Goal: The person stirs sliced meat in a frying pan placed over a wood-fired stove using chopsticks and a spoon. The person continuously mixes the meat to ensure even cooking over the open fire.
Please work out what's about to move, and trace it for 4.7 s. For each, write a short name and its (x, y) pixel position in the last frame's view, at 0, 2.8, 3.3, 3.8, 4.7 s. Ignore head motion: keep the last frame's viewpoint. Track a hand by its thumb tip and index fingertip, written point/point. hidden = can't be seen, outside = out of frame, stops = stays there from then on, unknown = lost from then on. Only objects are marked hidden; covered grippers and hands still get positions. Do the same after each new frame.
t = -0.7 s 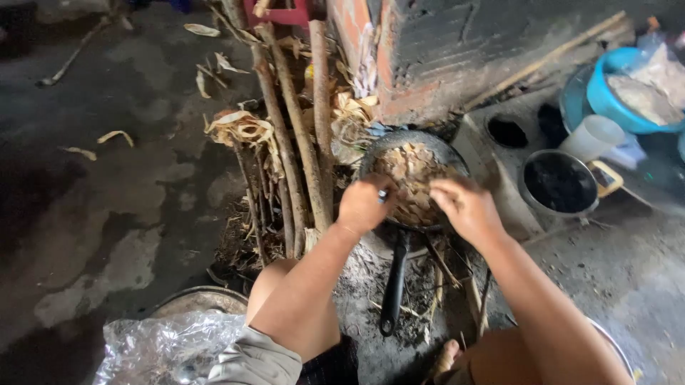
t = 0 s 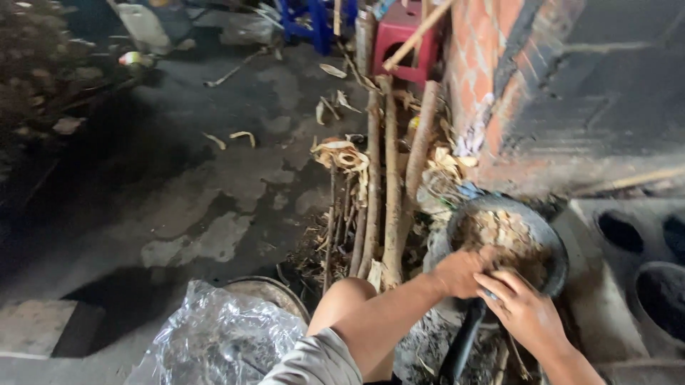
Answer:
black-handled metal spoon: (489, 289) (498, 299) (499, 300) (500, 301) (510, 290)
right hand: (483, 298)/(476, 278) (488, 314)/(485, 299) (522, 340)/(485, 311) (495, 309)/(490, 292) (504, 300)/(519, 289)

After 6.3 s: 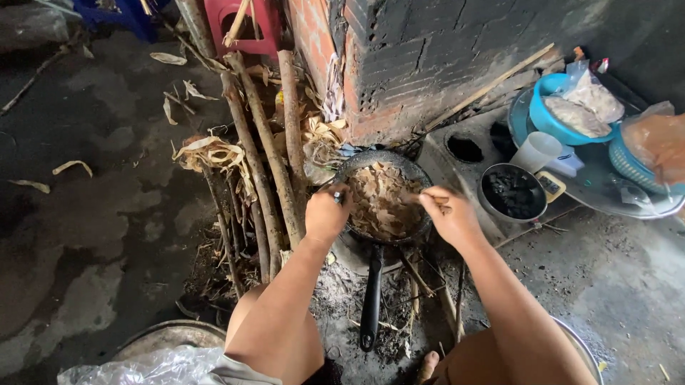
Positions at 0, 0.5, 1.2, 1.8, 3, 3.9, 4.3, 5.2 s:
wooden chopsticks: (422, 200) (413, 193) (404, 189) (423, 185) (425, 196) (423, 198) stops
black-handled metal spoon: (342, 197) (345, 195) (340, 192) (361, 200) (362, 207) (357, 207) (350, 203) (358, 206)
left hand: (350, 195)/(348, 194) (354, 195)/(353, 194) (352, 193)/(351, 193) (371, 206)/(370, 202) (368, 208)/(367, 204) (367, 206)/(365, 203) (362, 205)/(359, 201) (370, 214)/(368, 208)
right hand: (422, 200)/(422, 200) (419, 189)/(414, 188) (416, 184)/(411, 182) (435, 179)/(433, 176) (430, 191)/(429, 189) (434, 189)/(435, 188) (421, 190)/(418, 189) (427, 191)/(425, 190)

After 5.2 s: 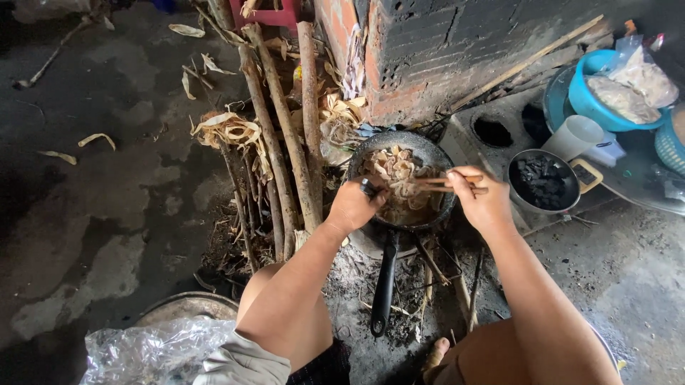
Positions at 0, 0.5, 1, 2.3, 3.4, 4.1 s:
left hand: (387, 197)/(385, 192) (390, 193)/(388, 189) (391, 196)/(391, 192) (389, 192)/(387, 189) (377, 184)/(373, 184) (384, 188)/(381, 184)
right hand: (449, 176)/(447, 175) (444, 183)/(442, 181) (447, 184)/(442, 179) (453, 177)/(451, 173) (445, 183)/(445, 180) (435, 186)/(430, 184)

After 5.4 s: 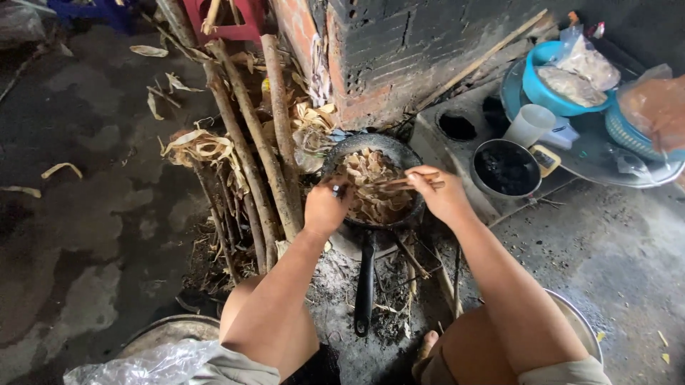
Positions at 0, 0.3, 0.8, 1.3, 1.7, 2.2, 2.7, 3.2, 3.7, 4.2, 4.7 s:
wooden chopsticks: (408, 183) (419, 176) (401, 180) (387, 184) (414, 175) (399, 188) (399, 188) (418, 174) (409, 198) (409, 184) (396, 191)
left hand: (353, 189)/(347, 185) (359, 189)/(357, 186) (356, 193)/(355, 188) (337, 181)/(336, 181) (349, 185)/(347, 184) (341, 182)/(339, 184) (341, 183)/(337, 186) (348, 185)/(347, 183) (342, 188)/(338, 192) stops
right hand: (413, 178)/(409, 175) (426, 166)/(424, 164) (403, 177)/(400, 176) (393, 184)/(388, 181) (418, 169)/(415, 167) (405, 181)/(403, 181) (407, 176)/(401, 173) (422, 169)/(423, 166) (406, 189)/(403, 190) (418, 168)/(414, 170) (396, 181)/(392, 179)

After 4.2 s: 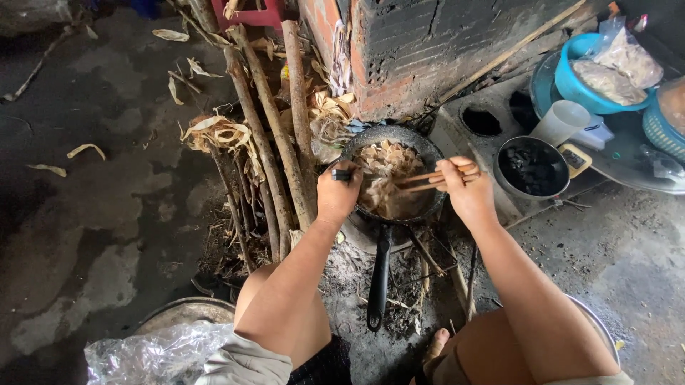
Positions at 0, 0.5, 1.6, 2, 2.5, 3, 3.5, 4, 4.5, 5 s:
wooden chopsticks: (430, 180) (417, 186) (406, 190) (429, 179) (429, 186) (428, 147) (435, 163) (437, 152) (404, 151) (418, 157)
black-handled metal spoon: (352, 178) (354, 179) (357, 182) (360, 182) (365, 187) (357, 177) (353, 172) (356, 173) (341, 165) (349, 167)
left hand: (357, 173)/(360, 173) (358, 177)/(355, 181) (367, 180)/(364, 182) (364, 179)/(361, 182) (374, 182)/(372, 183) (363, 169)/(363, 167) (363, 174)/(359, 173) (368, 170)/(366, 167) (352, 161)/(351, 163) (359, 164)/(358, 164)
right hand: (441, 164)/(437, 165) (418, 176)/(414, 174) (407, 187)/(404, 188) (431, 178)/(430, 176) (436, 177)/(432, 175) (436, 151)/(435, 148) (430, 157)/(430, 158) (442, 148)/(441, 142) (404, 154)/(402, 149) (413, 162)/(414, 160)

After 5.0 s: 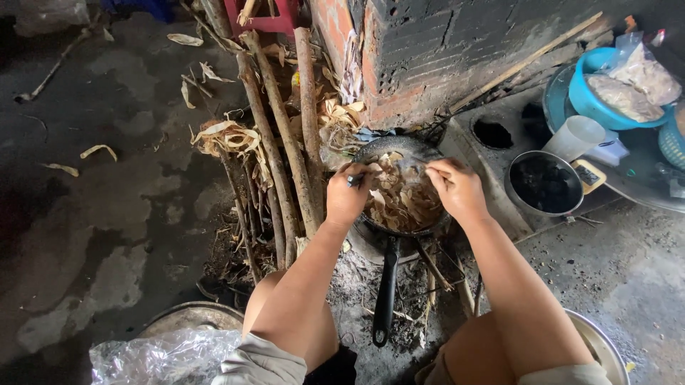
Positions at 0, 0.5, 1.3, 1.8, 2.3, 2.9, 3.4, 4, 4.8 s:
wooden chopsticks: (429, 169) (423, 171) (431, 177) (430, 185) (442, 183) (435, 194) (451, 189) (427, 208) (432, 210)
black-handled metal spoon: (360, 178) (357, 178) (367, 183) (372, 191) (373, 191) (369, 187) (370, 189) (363, 188) (363, 192)
left hand: (369, 174)/(369, 174) (365, 173)/(363, 173) (378, 184)/(378, 182) (377, 186)/(377, 186) (385, 192)/(385, 189) (380, 185)/(377, 182) (381, 192)/(379, 188) (372, 188)/(366, 185) (375, 191)/(367, 195)
right hand: (425, 174)/(426, 172) (422, 174)/(423, 174) (440, 175)/(437, 172) (430, 182)/(429, 183) (450, 181)/(447, 177) (441, 185)/(434, 183) (456, 181)/(455, 176) (431, 200)/(425, 198) (437, 204)/(431, 201)

